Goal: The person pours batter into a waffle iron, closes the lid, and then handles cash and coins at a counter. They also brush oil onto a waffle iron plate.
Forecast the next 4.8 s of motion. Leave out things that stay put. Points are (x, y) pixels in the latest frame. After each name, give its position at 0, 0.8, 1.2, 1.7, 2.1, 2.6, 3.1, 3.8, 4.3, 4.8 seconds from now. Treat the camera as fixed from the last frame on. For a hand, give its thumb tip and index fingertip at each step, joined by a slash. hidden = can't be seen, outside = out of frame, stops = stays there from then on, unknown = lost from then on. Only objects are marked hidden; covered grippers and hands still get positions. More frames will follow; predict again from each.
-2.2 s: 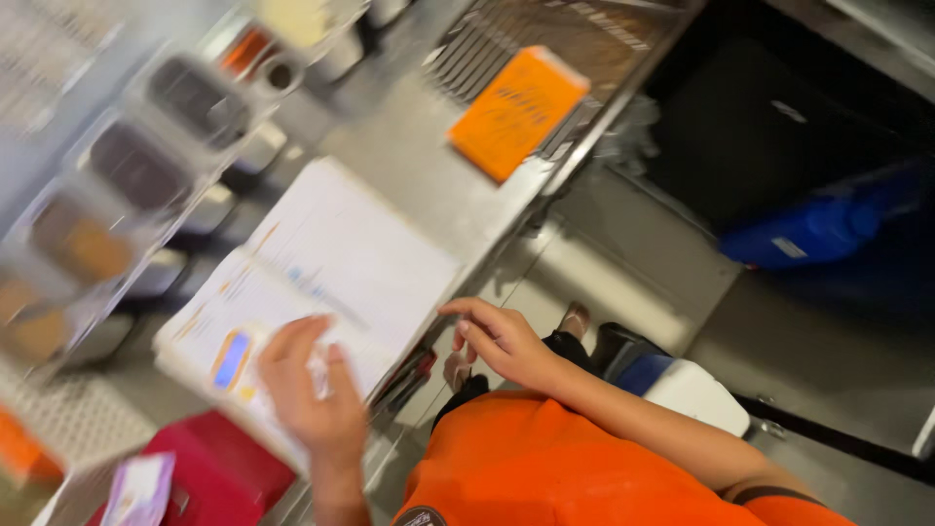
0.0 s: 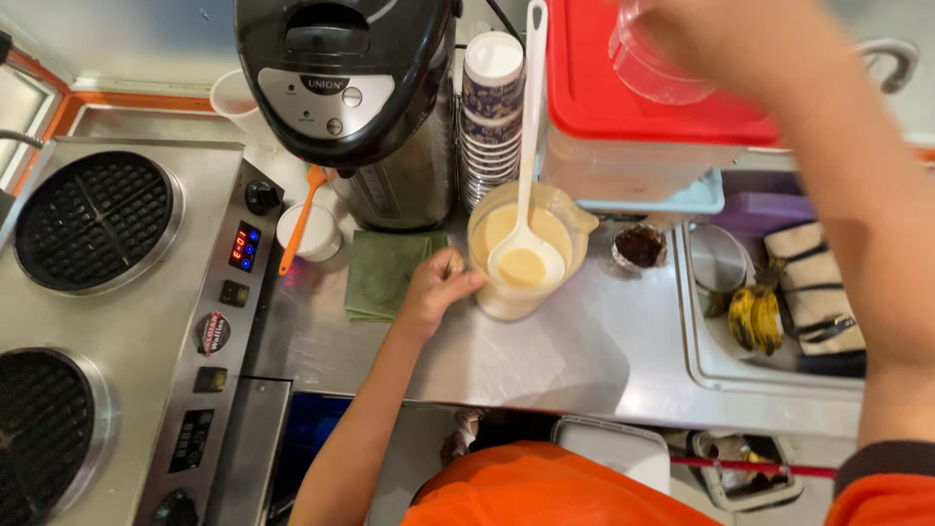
clear plastic batter jug: (526, 251) (494, 210) (377, 283) (228, 479) outside (145, 523) (147, 521) outside (153, 519) (167, 514)
white plastic ladle: (526, 197) (526, 164) (407, 216) (273, 391) (213, 444) (173, 445) (166, 439) (119, 392) (9, 379) outside
clear round plastic jug lid: (660, 58) outside hidden hidden hidden hidden hidden hidden hidden hidden
left hand: (481, 276)/(448, 279) (463, 277)/(422, 291) (378, 362)/(347, 391) outside outside outside outside outside outside outside
right hand: (646, 19)/(656, 12) (618, 36)/(542, 56) (388, 213)/(374, 178) (189, 442)/(157, 443) (116, 472)/(89, 462) (50, 473)/(1, 483) (32, 450)/outside outside outside outside

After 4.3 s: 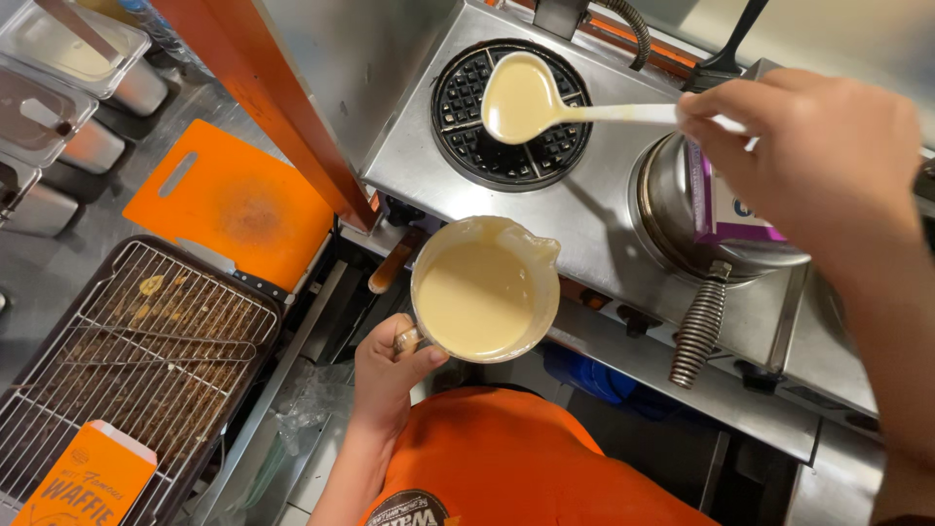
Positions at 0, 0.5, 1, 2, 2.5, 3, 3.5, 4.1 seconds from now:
white plastic ladle: (587, 114) (604, 71) (596, 68) (606, 97) (619, 99) (609, 124) (604, 134) (639, 97)
left hand: (443, 350)/(397, 362) (444, 352)/(399, 361) (449, 348)/(417, 353) stops
right hand: (688, 127)/(696, 112) (677, 120)/(697, 142) (685, 151)/(678, 134) (681, 142)/(685, 127) (692, 152)/(695, 129) (696, 176)/(688, 147) (708, 197)/(702, 161) (718, 161)/(722, 133)

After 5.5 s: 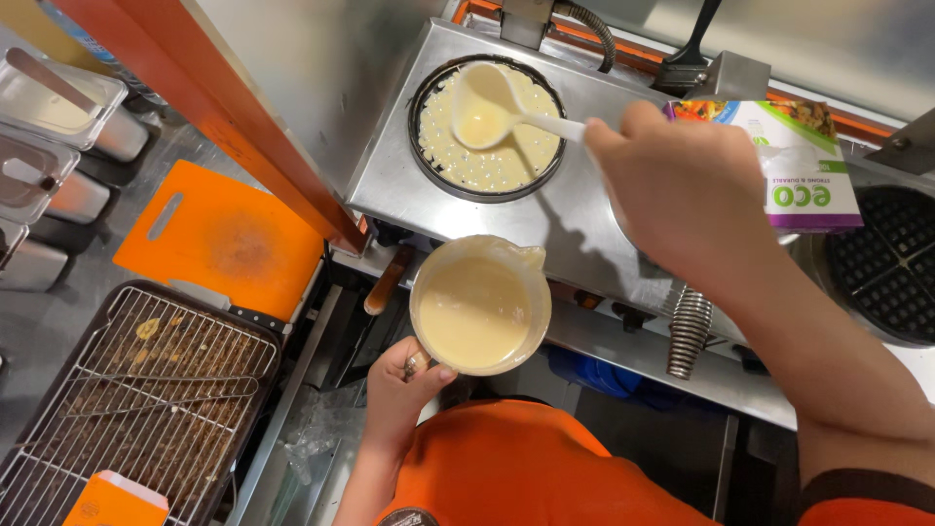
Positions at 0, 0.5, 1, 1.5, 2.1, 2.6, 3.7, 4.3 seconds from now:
white plastic ladle: (532, 120) (524, 75) (542, 71) (555, 128) (502, 133) (506, 112) (598, 143) (590, 94)
purple and white Eco Pro box: (774, 164) (774, 164) (774, 164) (774, 164) (774, 164) (774, 164) (774, 164) (794, 146)
left hand: (450, 368)/(421, 382) (454, 368)/(424, 381) (452, 370)/(438, 375) (453, 370)/(425, 381) (452, 371)/(440, 373) (451, 371)/(436, 375) (450, 366)/(432, 372) (448, 367)/(449, 351)
right hand: (624, 165)/(614, 148) (590, 152)/(579, 119) (607, 141)/(598, 111) (630, 183)/(624, 152) (589, 195)/(567, 153) (584, 180)/(562, 136) (658, 223)/(657, 199) (648, 153)/(651, 145)

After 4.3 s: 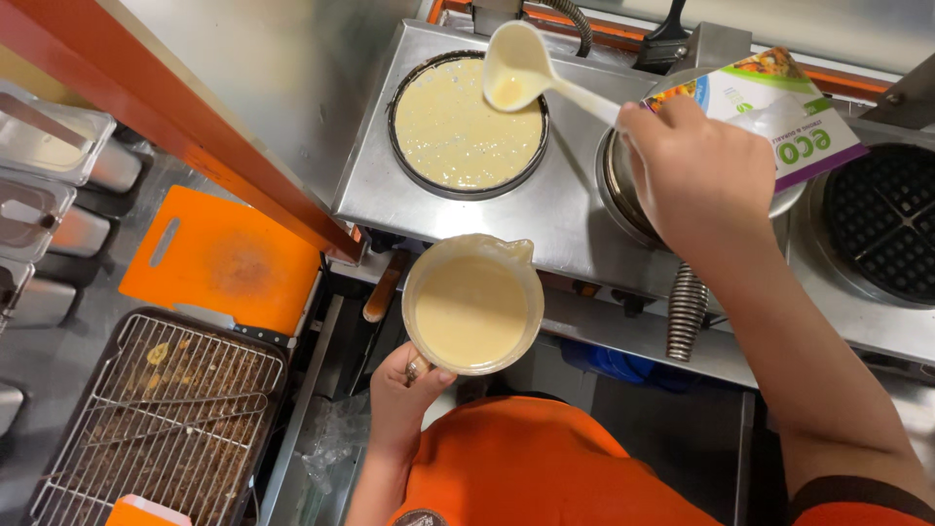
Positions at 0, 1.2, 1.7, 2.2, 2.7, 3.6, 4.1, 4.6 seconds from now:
clear plastic batter jug: (473, 305) (473, 308) (470, 304) (471, 306) (472, 307) (461, 325) (448, 385) (387, 412)
white plastic ladle: (565, 89) (486, 54) (489, 59) (474, 29) (511, 17) (594, 287) (449, 292) (364, 323)
left hand: (449, 371)/(450, 356) (451, 371)/(450, 351) (448, 369)/(447, 354) (451, 370)/(449, 357) (451, 370)/(450, 358) (442, 395)/(428, 368) (432, 445)/(410, 411) (394, 482)/(367, 439)
right hand: (629, 143)/(631, 134) (560, 120)/(549, 94) (570, 114)/(563, 98) (559, 96)/(554, 88) (587, 71)/(587, 74) (626, 226)/(578, 242) unknown

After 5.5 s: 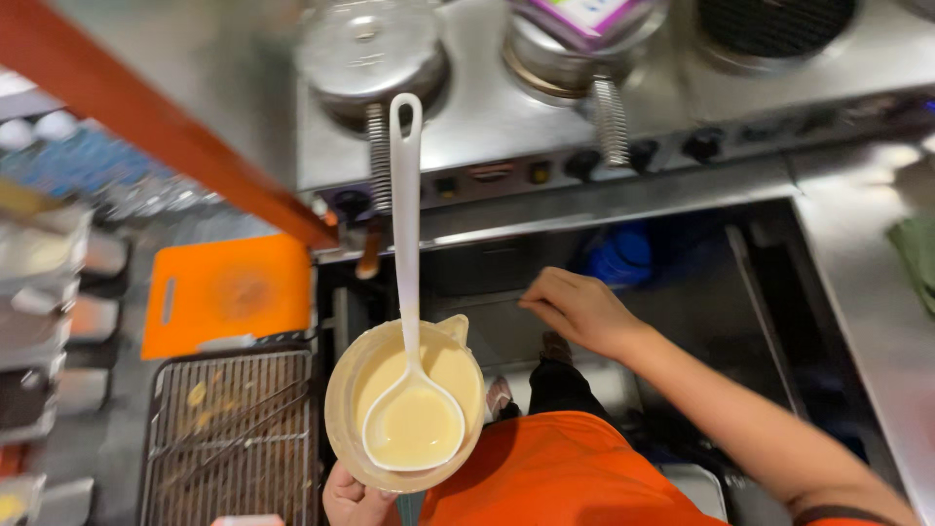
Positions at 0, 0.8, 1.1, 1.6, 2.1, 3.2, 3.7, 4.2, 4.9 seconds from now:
clear plastic batter jug: (406, 405) outside outside outside outside outside outside outside outside
white plastic ladle: (411, 314) outside outside outside outside stops
left hand: (391, 479)/(378, 441) (879, 424)/(856, 410) outside/(903, 406) outside outside outside outside outside outside
right hand: (529, 310)/(531, 300) outside outside outside outside outside outside outside outside

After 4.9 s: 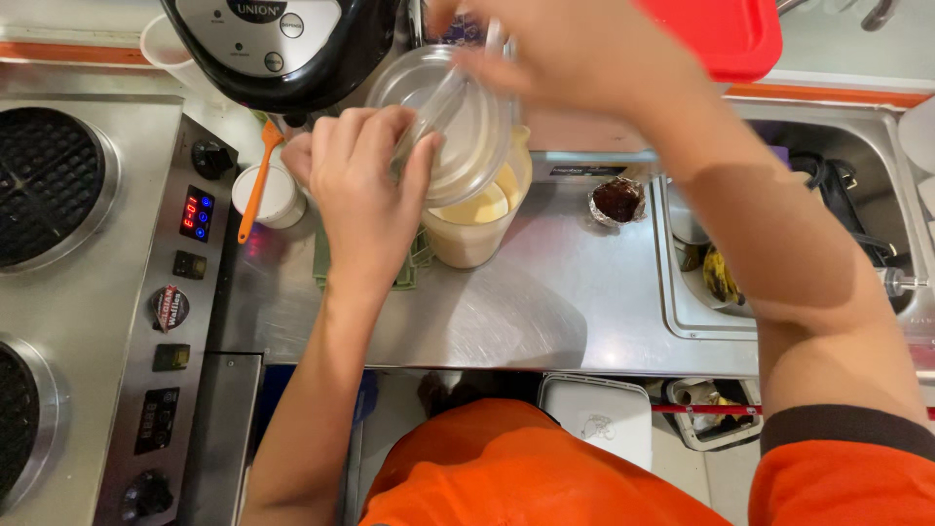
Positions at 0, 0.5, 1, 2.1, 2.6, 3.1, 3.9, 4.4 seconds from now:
clear plastic batter jug: (473, 209) (473, 209) (473, 209) (473, 209) (443, 192) (458, 181) (500, 177) (500, 177)
white plastic ladle: (494, 41) hidden hidden (545, 93) (545, 93) (545, 93) hidden hidden
clear round plastic jug lid: (441, 124) (432, 135) (440, 125) (441, 148) (430, 164) (426, 164) hidden hidden
left hand: (436, 134)/(408, 115) (418, 152)/(395, 140) (431, 141)/(406, 125) (436, 164)/(415, 152) (348, 178)/(342, 169) (356, 275)/(342, 254) outside outside

